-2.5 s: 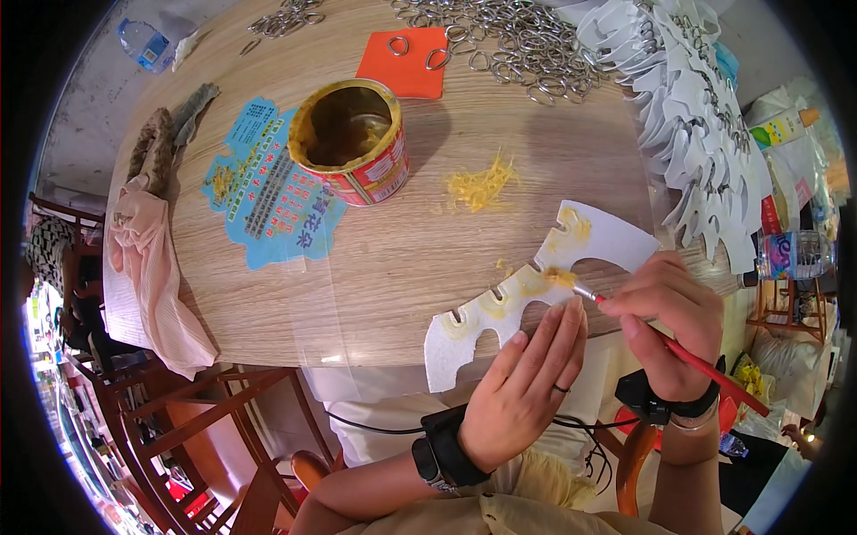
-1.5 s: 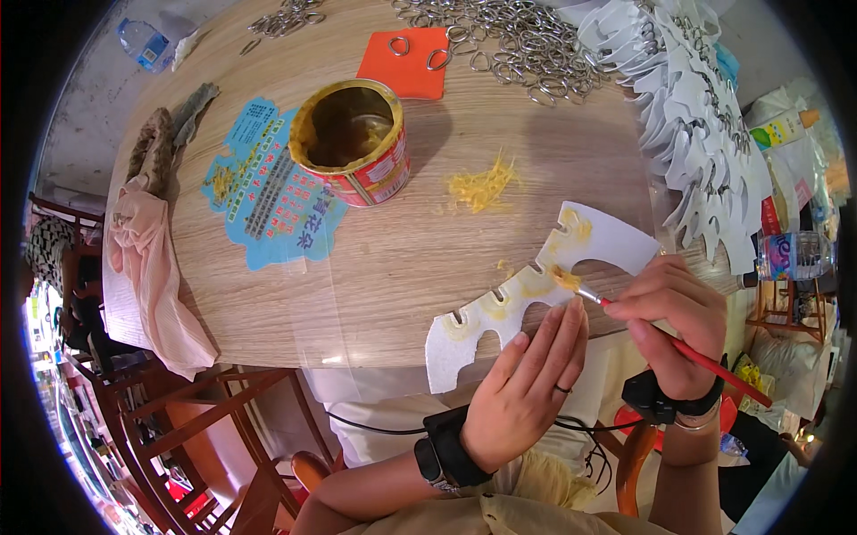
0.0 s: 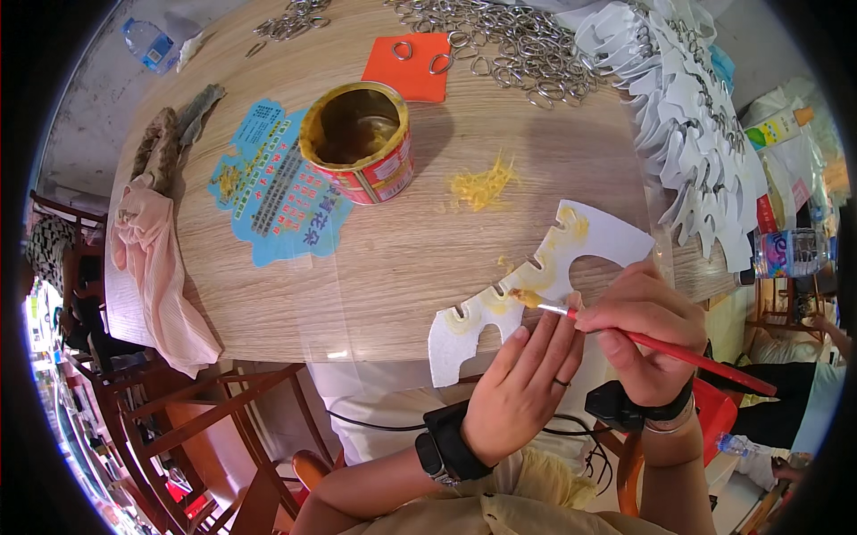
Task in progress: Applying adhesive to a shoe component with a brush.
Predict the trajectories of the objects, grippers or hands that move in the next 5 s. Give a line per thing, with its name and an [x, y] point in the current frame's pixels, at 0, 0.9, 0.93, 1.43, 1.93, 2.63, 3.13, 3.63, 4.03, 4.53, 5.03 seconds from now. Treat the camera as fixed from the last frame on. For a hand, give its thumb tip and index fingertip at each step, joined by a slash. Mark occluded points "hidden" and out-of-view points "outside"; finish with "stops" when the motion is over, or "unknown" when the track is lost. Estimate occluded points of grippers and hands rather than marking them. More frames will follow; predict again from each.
red-handled glue brush: [645, 341] [621, 340] [623, 340] [647, 381] [667, 419] [638, 406] [586, 405] [550, 397] [558, 410] [570, 403] [578, 403]
left hand: [558, 376]/[573, 325] [559, 373]/[574, 323] [559, 371]/[574, 320] [561, 367]/[570, 316] [548, 394]/[565, 384] [449, 406]/[459, 376] [458, 377]/[467, 344] [454, 372]/[471, 341] [455, 369]/[473, 342] [451, 369]/[473, 342] [448, 370]/[475, 343]
right hand: [595, 332]/[591, 315] [579, 322]/[572, 297] [582, 320]/[575, 293] [607, 355]/[611, 332] [646, 401]/[647, 379] [608, 387]/[595, 379] [545, 374]/[538, 362] [513, 368]/[502, 355] [526, 386]/[513, 369] [529, 374]/[518, 362] [527, 377]/[519, 365]

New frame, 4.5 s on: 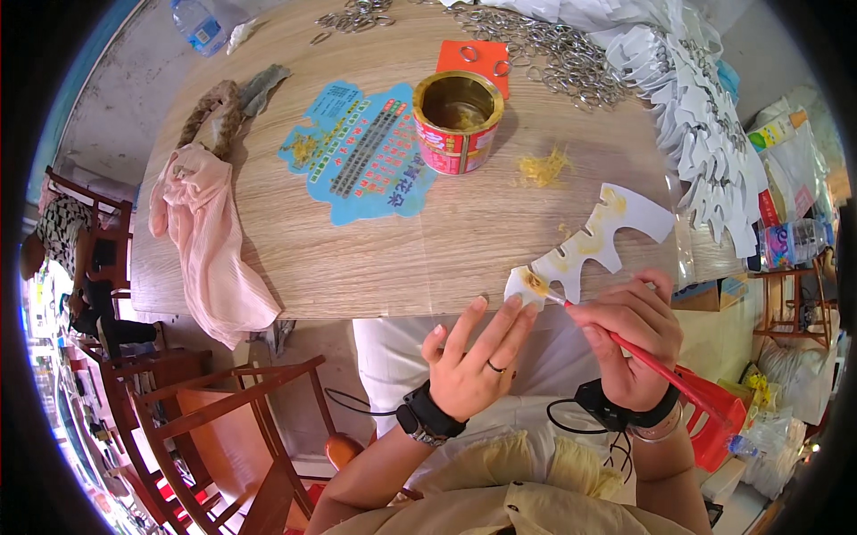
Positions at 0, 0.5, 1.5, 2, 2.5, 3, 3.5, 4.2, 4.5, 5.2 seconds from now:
red-handled glue brush: [624, 346] [631, 344] [643, 342] [624, 342] [621, 302] [631, 337] [650, 308] [661, 289] [653, 295] [657, 289]
right hand: [587, 325]/[580, 311] [587, 325]/[582, 312] [599, 320]/[596, 312] [584, 317]/[580, 294] [597, 288]/[587, 260] [605, 328]/[591, 307] [618, 312]/[601, 295] [619, 296]/[605, 284] [611, 295]/[597, 284] [609, 288]/[596, 282]

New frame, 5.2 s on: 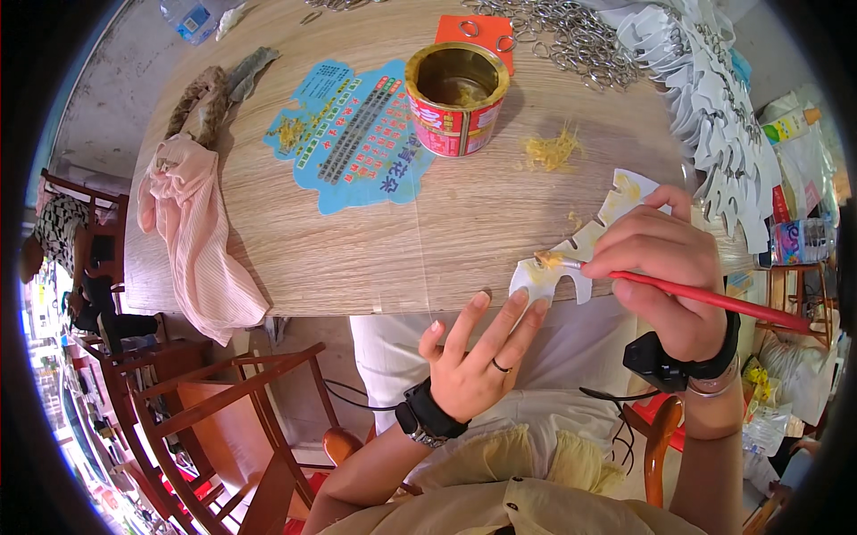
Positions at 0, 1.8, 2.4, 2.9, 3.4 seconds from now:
red-handled glue brush: [675, 289] [640, 285] [736, 157] [624, 121] [624, 121]
left hand: [501, 336]/[534, 309] [501, 338]/[533, 309] [506, 328]/[533, 295] [506, 329]/[527, 287] [507, 326]/[531, 282]
right hand: [622, 285]/[608, 279] [627, 298]/[625, 267] [725, 139]/[703, 136] [645, 111]/[632, 133] [631, 190]/[636, 170]

